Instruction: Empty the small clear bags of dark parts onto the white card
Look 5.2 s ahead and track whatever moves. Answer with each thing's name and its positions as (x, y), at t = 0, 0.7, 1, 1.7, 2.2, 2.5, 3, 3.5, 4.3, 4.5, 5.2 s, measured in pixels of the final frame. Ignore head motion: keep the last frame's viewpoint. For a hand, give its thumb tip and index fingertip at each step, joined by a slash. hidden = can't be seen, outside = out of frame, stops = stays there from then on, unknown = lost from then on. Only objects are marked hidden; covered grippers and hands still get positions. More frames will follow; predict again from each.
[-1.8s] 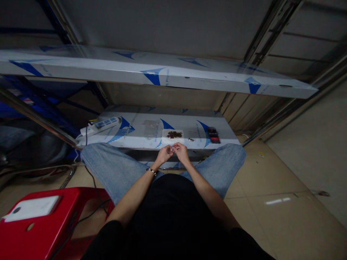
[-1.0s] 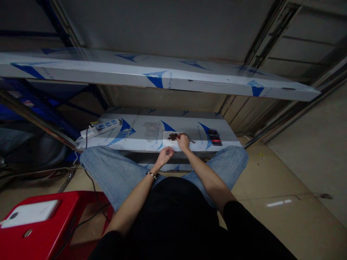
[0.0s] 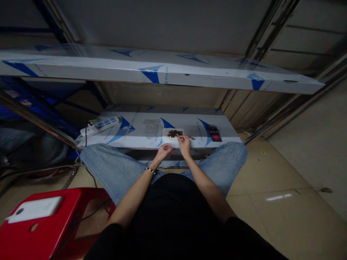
small clear plastic bag: (170, 152) (171, 155) (171, 155) (170, 154) (168, 153) (169, 160) (170, 158) (169, 156) stops
right hand: (179, 137)/(178, 138) (176, 147)/(173, 147) (176, 149)/(171, 148) (181, 136)/(179, 135) (177, 136)/(177, 136) (178, 138)/(177, 138) (173, 147)/(171, 147) (176, 142)/(175, 143) (178, 137)/(177, 135) unknown

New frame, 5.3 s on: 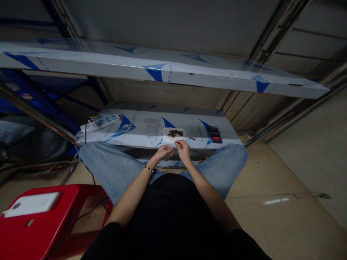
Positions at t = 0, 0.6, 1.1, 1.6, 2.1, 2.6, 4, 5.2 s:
left hand: (173, 150)/(173, 150) (175, 154)/(176, 153) (175, 148)/(174, 148) (169, 143)/(168, 143) (172, 145)/(171, 146) (172, 144)/(171, 146) (172, 145)/(171, 146) (177, 151)/(176, 151)
right hand: (176, 144)/(175, 144) (170, 148)/(171, 149) (177, 141)/(174, 143) unknown

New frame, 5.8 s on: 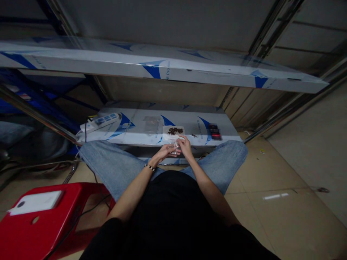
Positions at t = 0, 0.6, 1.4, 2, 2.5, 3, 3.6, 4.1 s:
left hand: (177, 149)/(179, 148) (170, 140)/(170, 144) (171, 141)/(171, 144) stops
right hand: (177, 140)/(177, 140) (175, 141)/(174, 144) (176, 140)/(176, 144) (173, 142)/(173, 146) (174, 142)/(173, 145) (173, 142)/(174, 144) (174, 142)/(175, 148) (174, 142)/(175, 147)

